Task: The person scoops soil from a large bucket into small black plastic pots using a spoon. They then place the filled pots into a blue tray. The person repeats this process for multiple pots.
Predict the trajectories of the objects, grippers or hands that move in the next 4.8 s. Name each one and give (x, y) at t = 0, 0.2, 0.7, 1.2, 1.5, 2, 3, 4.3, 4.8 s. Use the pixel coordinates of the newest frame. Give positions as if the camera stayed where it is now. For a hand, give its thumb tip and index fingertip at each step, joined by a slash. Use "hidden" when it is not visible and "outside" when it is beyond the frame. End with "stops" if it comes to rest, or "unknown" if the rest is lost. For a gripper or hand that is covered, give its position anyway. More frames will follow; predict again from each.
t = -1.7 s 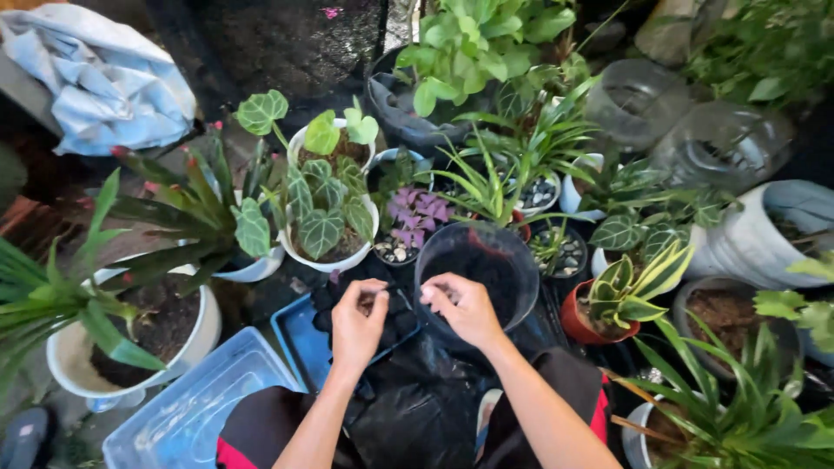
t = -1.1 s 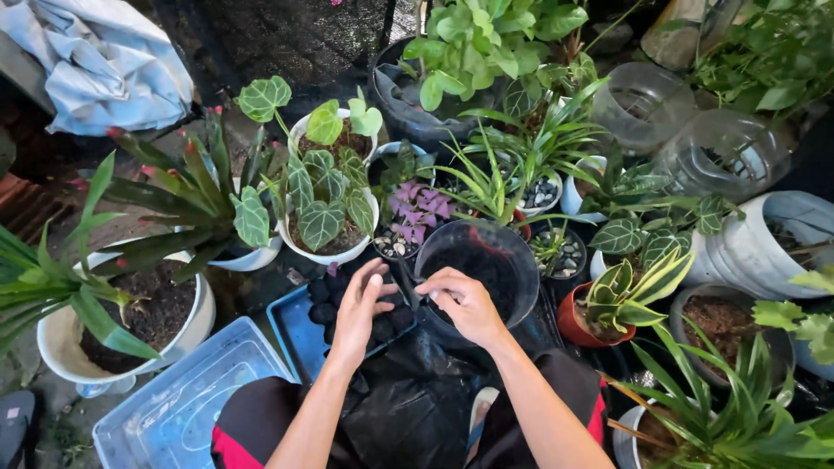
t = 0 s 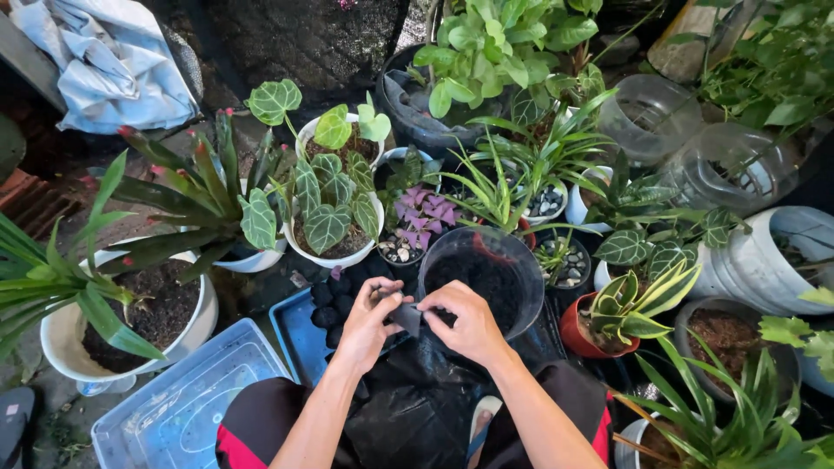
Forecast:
small black plastic pot: (405, 317) (408, 306) (407, 289) (410, 284) (417, 286) (414, 295) (410, 295) (402, 306) (399, 304)
left hand: (400, 295)/(392, 283) (397, 307)/(393, 287) (395, 297)/(393, 282) (393, 289)/(398, 274) (392, 288)/(406, 267) (388, 285)/(401, 261) (381, 276)/(392, 268) (376, 277)/(391, 276) (378, 274)/(401, 272)
right hand: (427, 314)/(423, 309) (427, 306)/(421, 303) (434, 286)/(442, 287) (424, 292)/(431, 287) (414, 295)/(413, 292) (411, 299)/(404, 296) (408, 319)/(403, 307) (395, 344)/(402, 311) (407, 309)/(410, 306)

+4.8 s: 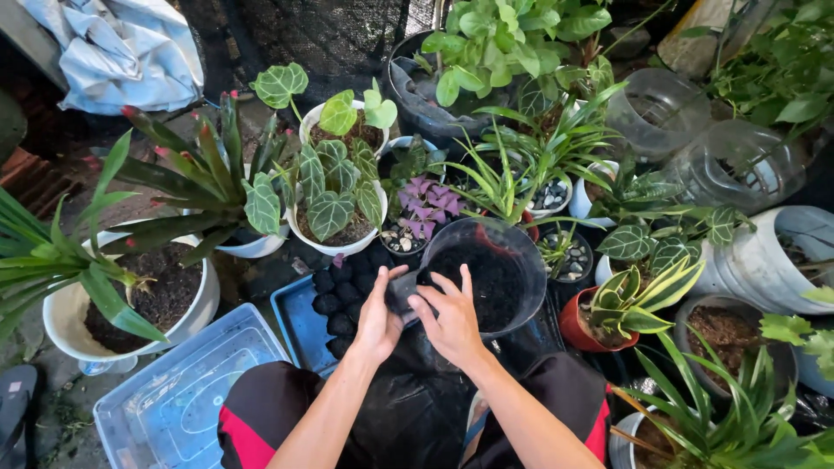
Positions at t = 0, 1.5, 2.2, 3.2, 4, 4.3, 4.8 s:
small black plastic pot: (404, 294) (402, 298) (409, 287) (418, 281) stops
metal spoon: hidden hidden hidden (495, 258) (465, 269) (453, 268) (487, 275)
left hand: (384, 264)/(407, 263) (375, 267)/(398, 278) (384, 259)/(407, 267) (392, 262)/(409, 264) stops
right hand: (412, 299)/(415, 296) (481, 291)/(490, 278) (469, 255)/(463, 258) (541, 239)/(520, 247) (507, 258)/(485, 261) (481, 278)/(469, 275) (494, 264)/(491, 268)

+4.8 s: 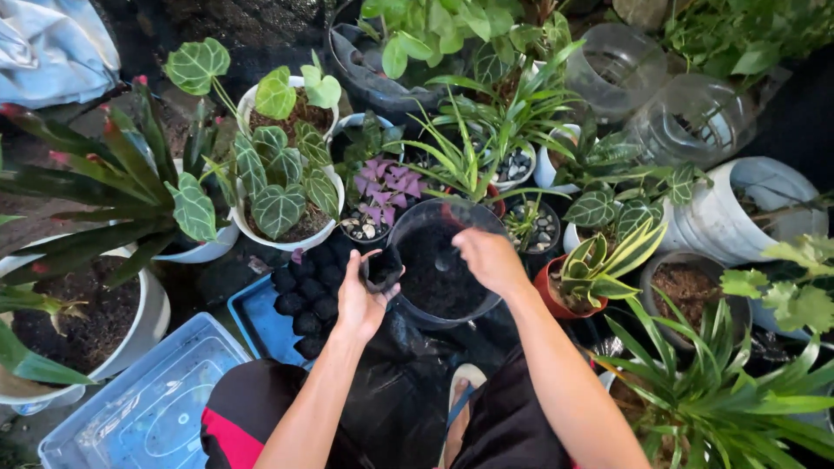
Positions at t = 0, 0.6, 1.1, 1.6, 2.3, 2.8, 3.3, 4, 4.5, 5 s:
metal spoon: (451, 253) (447, 252) (445, 251) (458, 241) (422, 248) (421, 266) (416, 258) (442, 251) (424, 276) (456, 246)
left hand: (353, 247)/(377, 249) (358, 248)/(382, 249) (355, 245)/(376, 242) (366, 249)/(383, 243) (369, 254)/(388, 249) (367, 252)/(387, 245) (368, 252)/(389, 254) (358, 247)/(374, 251) stops
right hand: (457, 241)/(455, 245) (441, 259)/(437, 269) (465, 227)/(454, 239) (506, 213)/(485, 226) (448, 260)/(436, 256) (448, 272)/(436, 269) (441, 269)/(430, 267) (456, 244)/(450, 244) (434, 260)/(425, 271) (504, 223)/(484, 229)

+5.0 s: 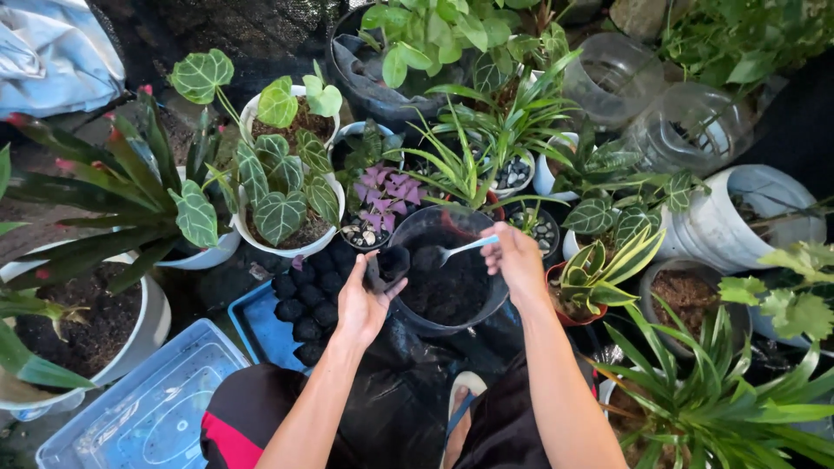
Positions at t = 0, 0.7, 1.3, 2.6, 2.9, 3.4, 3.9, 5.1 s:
metal spoon: (456, 250) (428, 247) (415, 272) (414, 258) (412, 260) (432, 245) hidden (463, 238)
right hand: (504, 227)/(485, 233) (472, 252)/(456, 251) (454, 268)/(442, 273) (441, 271)/(430, 269) (439, 278)/(428, 273) (487, 252)/(466, 255) (428, 243)/(424, 247) (523, 221)/(502, 226)

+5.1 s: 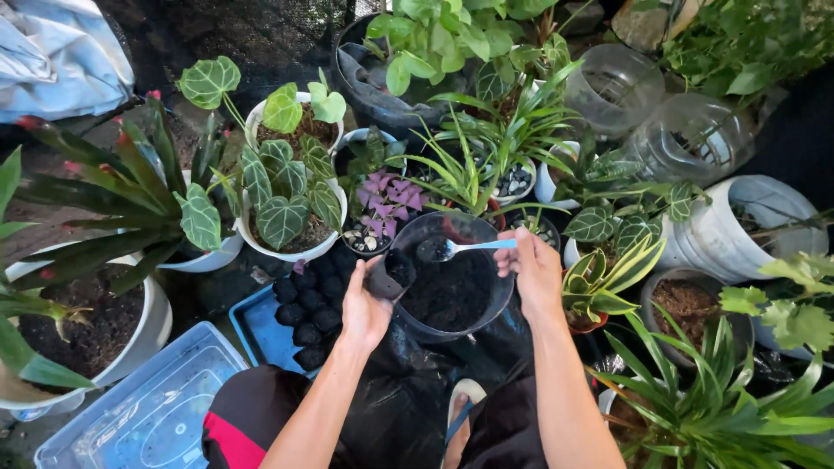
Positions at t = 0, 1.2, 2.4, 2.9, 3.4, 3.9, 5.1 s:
metal spoon: (464, 248) (417, 280) (430, 278) (420, 279) stops
left hand: (360, 257)/(380, 253) (366, 261)/(378, 255) (413, 302)/(389, 254) (412, 298)/(390, 258) (412, 303)/(382, 259) stops
right hand: (524, 231)/(503, 236) (450, 284)/(436, 285) (476, 262)/(456, 271) (455, 263)/(442, 271) (461, 260)/(445, 271) (468, 257)/(449, 267) (463, 254)/(445, 265)

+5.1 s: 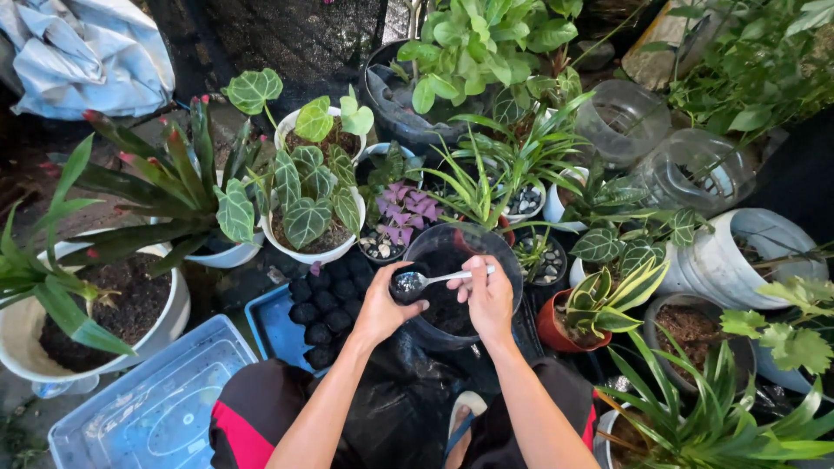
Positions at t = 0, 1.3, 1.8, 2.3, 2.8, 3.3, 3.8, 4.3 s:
metal spoon: (439, 279) hidden (481, 263) (446, 283) (452, 280) (441, 280) stops
right hand: (479, 259)/(462, 269) (510, 269)/(499, 266) (535, 259)/(515, 259) (485, 264)/(470, 271) (495, 261)/(477, 269) (483, 263)/(466, 270) (492, 261)/(475, 268) (491, 263)/(474, 269)

